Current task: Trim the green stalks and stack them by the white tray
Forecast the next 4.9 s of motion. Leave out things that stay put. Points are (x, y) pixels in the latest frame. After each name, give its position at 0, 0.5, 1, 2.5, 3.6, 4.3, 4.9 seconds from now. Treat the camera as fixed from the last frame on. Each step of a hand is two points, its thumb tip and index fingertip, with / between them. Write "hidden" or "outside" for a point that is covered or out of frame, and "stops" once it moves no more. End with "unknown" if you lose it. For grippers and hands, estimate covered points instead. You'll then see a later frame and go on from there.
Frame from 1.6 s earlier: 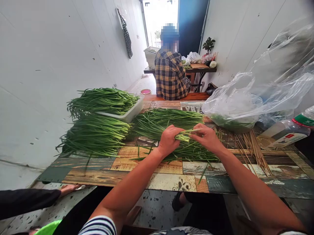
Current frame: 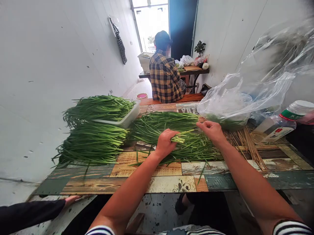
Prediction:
thick bunch of green stalks: (160, 136) (153, 134) (157, 134) (162, 137) stops
left hand: (178, 137)/(182, 135) (170, 130)/(173, 124) (176, 132)/(178, 126) (182, 136)/(184, 136) (181, 138)/(184, 137) (179, 130)/(180, 131) (180, 139)/(184, 137)
right hand: (196, 123)/(205, 131) (197, 133)/(197, 135) (197, 125)/(195, 126) (189, 131)/(188, 134) (189, 134)/(187, 135) (197, 125)/(195, 128) (189, 142)/(190, 146)

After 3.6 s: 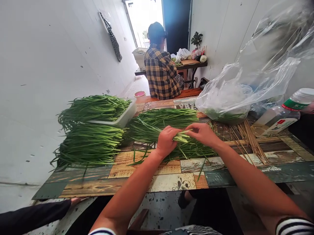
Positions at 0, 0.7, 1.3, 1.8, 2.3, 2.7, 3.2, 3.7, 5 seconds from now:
left hand: (179, 135)/(182, 134) (176, 127)/(178, 128) (178, 136)/(182, 134) (175, 131)/(179, 130) (174, 131)/(177, 127) (175, 132)/(179, 128) (177, 131)/(181, 127) (178, 133)/(180, 133) (180, 131)/(175, 137)
right hand: (187, 130)/(186, 132) (195, 121)/(193, 124) (187, 139)/(189, 143) (195, 128)/(194, 128) (196, 127)/(196, 129) (195, 127)/(195, 128) (189, 129)/(189, 129) (193, 127)/(188, 124) (184, 126)/(182, 127)

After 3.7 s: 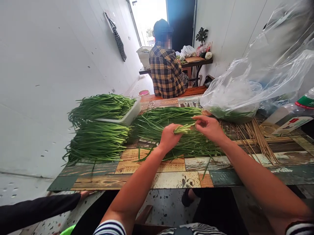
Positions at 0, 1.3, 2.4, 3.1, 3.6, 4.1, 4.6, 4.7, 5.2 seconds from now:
thick bunch of green stalks: (163, 133) (162, 132) (154, 120) (111, 86) (79, 90) (21, 101) (99, 137) (97, 139) (93, 143)
left hand: (182, 131)/(185, 132) (184, 130)/(180, 135) (161, 105)/(164, 111) outside/(17, 11) outside (95, 107)/(98, 109) (128, 130)/(127, 124) (128, 131)/(127, 122) (121, 133)/(121, 122)
right hand: (197, 126)/(193, 122) (189, 124)/(187, 126) (160, 138)/(165, 121) (160, 137)/(163, 127) (162, 136)/(164, 126) (164, 136)/(165, 126) (166, 136)/(168, 126) (166, 135)/(168, 126) (177, 119)/(178, 119)

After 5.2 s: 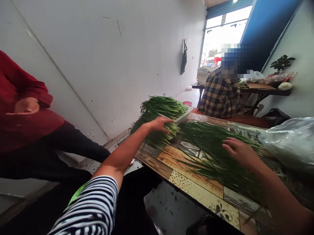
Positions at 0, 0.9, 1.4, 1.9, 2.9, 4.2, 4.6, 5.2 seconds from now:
thick bunch of green stalks: (153, 129) (162, 127) stops
loose pile of thin green leaves: (235, 175) (237, 180) (239, 182) (232, 179) (242, 179) (252, 177) stops
left hand: (171, 131)/(173, 122) (229, 165)/(231, 161) (234, 172)/(229, 169) (224, 168)/(223, 162) (227, 165)/(226, 164) (234, 162)/(233, 167) (229, 155)/(229, 157) (232, 159)/(233, 159)
right hand: (225, 142)/(224, 142) (252, 164)/(248, 163) (247, 175)/(247, 172) (246, 179)/(244, 173) (250, 170)/(248, 172) (260, 156)/(265, 167) (255, 159)/(258, 171) (245, 165)/(244, 166)

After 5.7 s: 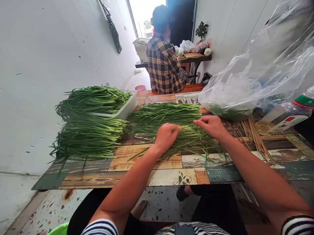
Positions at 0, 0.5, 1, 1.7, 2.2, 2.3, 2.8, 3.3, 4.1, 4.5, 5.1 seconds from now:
thin bunch of green stalks: (164, 136) (161, 132) (165, 134) (166, 135) (166, 135) (166, 135) (155, 126) (164, 133) (165, 135) (165, 135) (161, 130)
left hand: (180, 128)/(181, 127) (176, 125)/(177, 123) (179, 128)/(179, 131) (183, 129)/(183, 129) (185, 130)/(185, 131) (184, 129)/(183, 132) (164, 112)/(167, 115) (180, 124)/(181, 124) (183, 129)/(182, 135) (183, 129)/(181, 135) (173, 117)/(175, 122)
right hand: (196, 118)/(199, 124) (190, 128)/(190, 129) (195, 123)/(198, 127) (189, 129)/(189, 131) (188, 128)/(187, 131) (191, 124)/(191, 129) (192, 134)/(194, 135) (191, 130)/(191, 132) (191, 127)/(193, 130) (188, 130)/(189, 131) (185, 129)/(187, 129)

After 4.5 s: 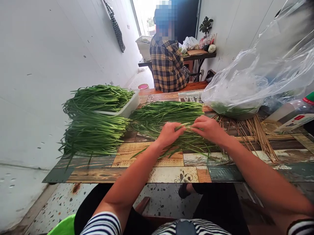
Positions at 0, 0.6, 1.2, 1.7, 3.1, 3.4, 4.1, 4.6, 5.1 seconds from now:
thin bunch of green stalks: (167, 133) (163, 128) (163, 130) (165, 129) (166, 132) (165, 130) (163, 129) (157, 125) (158, 124)
left hand: (185, 128)/(183, 133) (176, 116)/(177, 120) (179, 121)/(181, 120) (182, 124)/(184, 126) (181, 127)/(184, 128) (181, 126)/(183, 125) (180, 123)/(182, 125) (166, 112)/(167, 112) (168, 113)/(168, 113)
right hand: (191, 128)/(191, 130) (187, 127)/(190, 128) (186, 130)/(190, 133) (195, 119)/(197, 122) (200, 114)/(202, 119) (198, 118)/(197, 118) (201, 114)/(206, 125) (198, 133)/(201, 135) (200, 136)/(198, 130)

